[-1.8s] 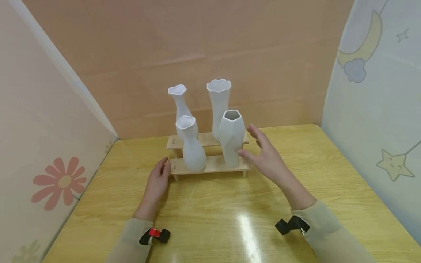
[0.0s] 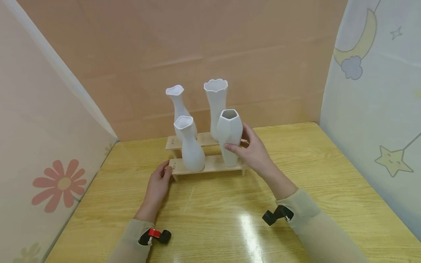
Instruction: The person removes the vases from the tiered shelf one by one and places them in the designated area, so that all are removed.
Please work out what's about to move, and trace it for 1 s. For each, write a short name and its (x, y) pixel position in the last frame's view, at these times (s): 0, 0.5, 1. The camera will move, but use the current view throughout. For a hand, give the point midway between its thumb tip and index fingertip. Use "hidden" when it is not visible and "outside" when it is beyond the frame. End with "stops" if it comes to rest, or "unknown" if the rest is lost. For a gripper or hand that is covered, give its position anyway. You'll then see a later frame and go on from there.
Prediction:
white faceted pentagonal vase: (230, 138) (231, 138) (240, 136)
right hand: (233, 134) (234, 133) (244, 131)

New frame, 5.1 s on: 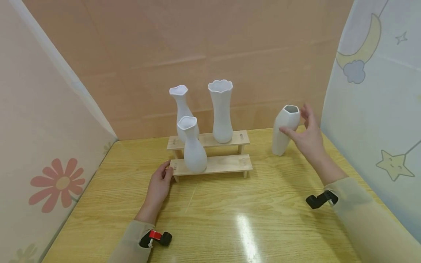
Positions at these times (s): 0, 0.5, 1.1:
right hand: (299, 113) (294, 107) (264, 116)

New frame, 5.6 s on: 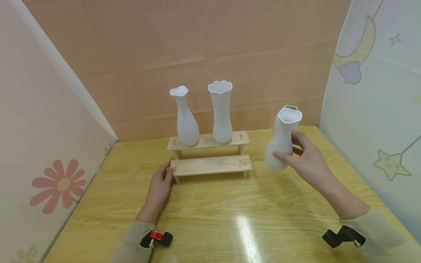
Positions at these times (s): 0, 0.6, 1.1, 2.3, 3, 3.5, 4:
white bulbous vase with flared rim: (282, 142) (314, 136) (319, 133) (313, 133) stops
right hand: (285, 142) (317, 134) (326, 129) (321, 130) (331, 125) (322, 116) (285, 116)

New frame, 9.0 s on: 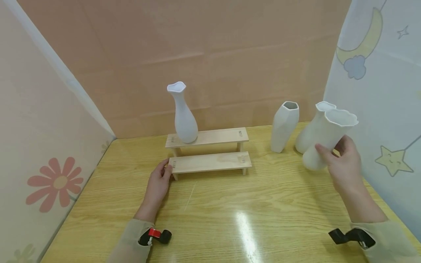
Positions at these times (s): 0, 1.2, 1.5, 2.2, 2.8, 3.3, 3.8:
tall white scalloped vase: (328, 140) (337, 146) (337, 146) (336, 146) stops
right hand: (331, 137) (342, 144) (343, 144) (346, 140) (359, 131) (352, 118) (315, 106)

